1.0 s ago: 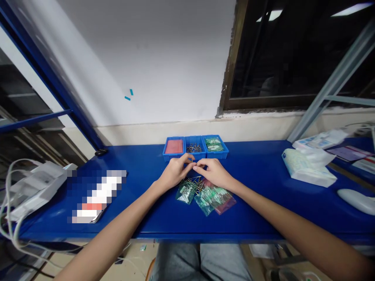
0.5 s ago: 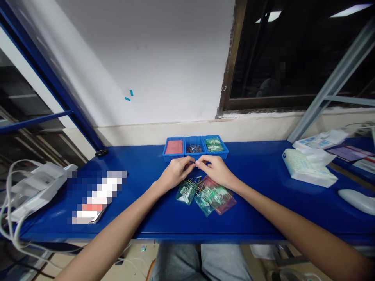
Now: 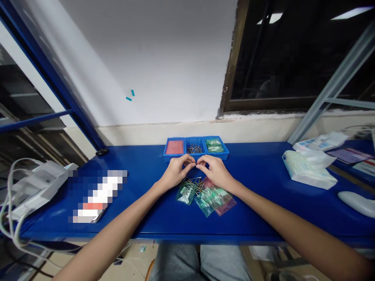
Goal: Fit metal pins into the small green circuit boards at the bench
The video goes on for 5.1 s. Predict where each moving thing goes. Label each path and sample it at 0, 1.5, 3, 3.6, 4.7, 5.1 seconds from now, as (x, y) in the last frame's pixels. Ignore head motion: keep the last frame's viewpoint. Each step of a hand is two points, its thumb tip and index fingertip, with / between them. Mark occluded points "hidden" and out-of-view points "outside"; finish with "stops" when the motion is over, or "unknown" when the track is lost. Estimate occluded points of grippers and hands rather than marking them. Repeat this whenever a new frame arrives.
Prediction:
left hand: (195, 164)/(196, 163) (183, 174)/(187, 177) (194, 164)/(197, 162) (194, 166)/(199, 160) (194, 162)/(195, 162) (197, 162)/(196, 162)
right hand: (197, 165)/(196, 165) (196, 174)/(194, 174) (198, 163)/(197, 163) (197, 162)/(197, 163) (197, 164)/(196, 162) (196, 165)/(195, 166)

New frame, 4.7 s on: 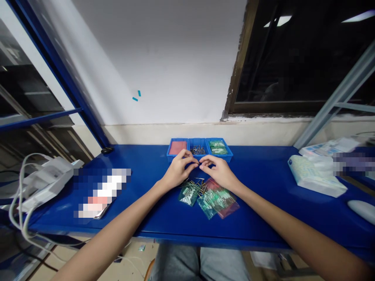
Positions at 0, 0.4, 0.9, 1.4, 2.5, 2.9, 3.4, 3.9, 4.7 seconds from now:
left hand: (197, 164)/(199, 164) (200, 164)/(199, 164) (190, 159)/(191, 157) (193, 166)/(195, 165) (195, 165)/(196, 166) (195, 164)/(199, 163) (197, 167)/(198, 167) (198, 163)/(198, 158) (198, 167)/(201, 165)
right hand: (200, 166)/(199, 164) (199, 167)/(199, 168) (204, 149)/(203, 151) (200, 176)/(200, 177) (202, 165)/(201, 168) (199, 168)/(199, 173) (202, 160)/(203, 170) (198, 167)/(199, 171) (201, 165)/(200, 167)

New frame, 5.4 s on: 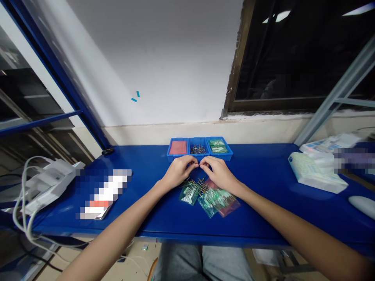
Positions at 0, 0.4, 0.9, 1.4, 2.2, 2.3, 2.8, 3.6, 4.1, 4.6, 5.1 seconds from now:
left hand: (198, 166)/(199, 166) (188, 156)/(191, 152) (185, 179)/(187, 175) (188, 171)/(190, 174) (198, 167)/(196, 167) (198, 168)/(196, 167) (199, 169)/(200, 168) (201, 167)/(200, 166) (200, 166)/(202, 164) (193, 159)/(195, 154) (192, 165)/(195, 164)
right hand: (202, 165)/(201, 169) (202, 145)/(200, 146) (202, 171)/(202, 174) (202, 171)/(201, 174) (203, 169)/(202, 173) (203, 169)/(202, 174) (203, 168)/(203, 173) (202, 166)/(201, 170) (201, 168)/(199, 170) (205, 147)/(204, 147) (205, 173)/(202, 175)

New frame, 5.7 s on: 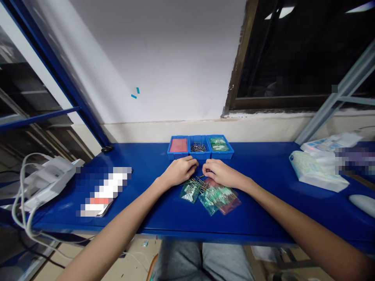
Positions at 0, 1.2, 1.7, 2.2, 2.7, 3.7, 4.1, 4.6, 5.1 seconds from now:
left hand: (195, 167)/(198, 167) (198, 165)/(199, 165) (198, 167)/(200, 159) (199, 163)/(200, 163) (199, 162)/(200, 164) (201, 163)/(202, 161) (200, 160)/(199, 159) (193, 160)/(197, 159) (198, 181)/(196, 174)
right hand: (206, 172)/(207, 177) (203, 162)/(203, 164) (205, 162)/(199, 160) (202, 166)/(202, 170) (204, 160)/(202, 163) (202, 164)/(201, 166) (204, 160)/(203, 163) (209, 157)/(208, 160) (204, 172)/(203, 175)

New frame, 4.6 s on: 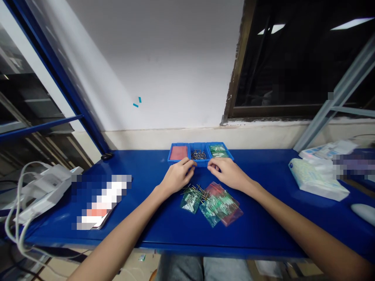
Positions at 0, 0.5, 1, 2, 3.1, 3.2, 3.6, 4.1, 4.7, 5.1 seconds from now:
small green plastic bag of parts: (191, 202) (191, 202) (191, 198) (201, 170) (200, 164) (202, 166) (201, 168) (202, 175) (218, 152) (220, 153)
left hand: (194, 168)/(197, 167) (198, 190)/(196, 183) (199, 196)/(198, 188) (196, 167)/(197, 163) (197, 167)/(195, 153) (198, 167)/(200, 161) (203, 172)/(202, 174) (201, 173)/(204, 173) (208, 155)/(214, 150) (216, 152)/(218, 153)
right hand: (209, 166)/(208, 169) (204, 181)/(204, 184) (205, 179)/(205, 184) (204, 171)/(207, 176) (207, 166)/(208, 161) (206, 168)/(207, 160) (204, 167)/(207, 169) (204, 173)/(203, 166) (222, 151)/(221, 148) (223, 151)/(222, 154)

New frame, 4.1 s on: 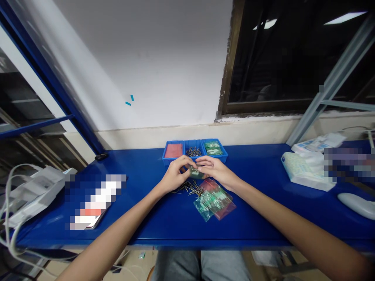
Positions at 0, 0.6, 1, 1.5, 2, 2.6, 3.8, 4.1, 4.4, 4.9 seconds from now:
small green plastic bag of parts: (195, 171) (212, 148) stops
small green plastic bag of parts: (204, 208) (204, 208) (204, 208) (204, 208) (204, 206) (200, 187) (200, 162) (199, 161) (201, 157) (198, 161)
left hand: (194, 169)/(197, 169) (202, 151)/(208, 146) (210, 148)/(212, 149) (198, 161)/(203, 160) (204, 200)/(201, 185) (199, 184)/(198, 180) (203, 173)/(202, 163) (200, 172)/(200, 165) (195, 164)/(200, 159) (192, 162)/(197, 156)
right hand: (197, 169)/(196, 162) (216, 147)/(215, 144) (217, 147)/(216, 150) (206, 163)/(206, 166) (211, 200)/(207, 182) (204, 189)/(205, 182) (201, 165)/(203, 156) (200, 163)/(199, 156) (199, 165)/(201, 151) (198, 163)/(204, 165)

